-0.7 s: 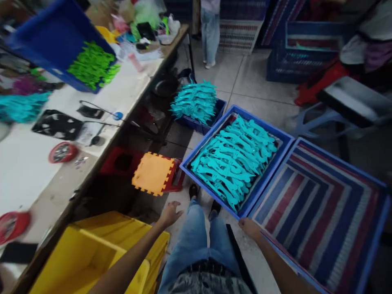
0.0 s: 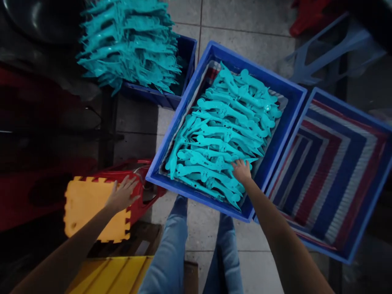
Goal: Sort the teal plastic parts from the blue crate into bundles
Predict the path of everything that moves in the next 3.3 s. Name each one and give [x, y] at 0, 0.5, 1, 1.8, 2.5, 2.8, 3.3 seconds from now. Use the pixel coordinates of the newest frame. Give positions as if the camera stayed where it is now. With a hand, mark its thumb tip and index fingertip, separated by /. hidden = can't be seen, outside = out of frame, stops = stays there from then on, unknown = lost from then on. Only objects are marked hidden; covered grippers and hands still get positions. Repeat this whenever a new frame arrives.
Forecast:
teal plastic part: hidden hidden [233, 174] [290, 178] [282, 181] stops
teal plastic part: hidden [231, 169] [222, 167] [225, 183] [194, 187] [188, 193] [219, 181]
teal plastic part: hidden hidden hidden hidden hidden [219, 183] [231, 172]
left hand: [137, 193]/[138, 181] [243, 189]/[237, 183] [243, 193]/[234, 182] [235, 211]/[233, 196] [216, 207]/[206, 201] [214, 206]/[206, 204] [240, 202]/[232, 197]
right hand: [233, 170]/[231, 163] [235, 164]/[232, 170] [236, 179]/[234, 178] [296, 202]/[289, 199] [223, 184]/[222, 173] [232, 195]/[233, 184] [235, 196]/[240, 183]

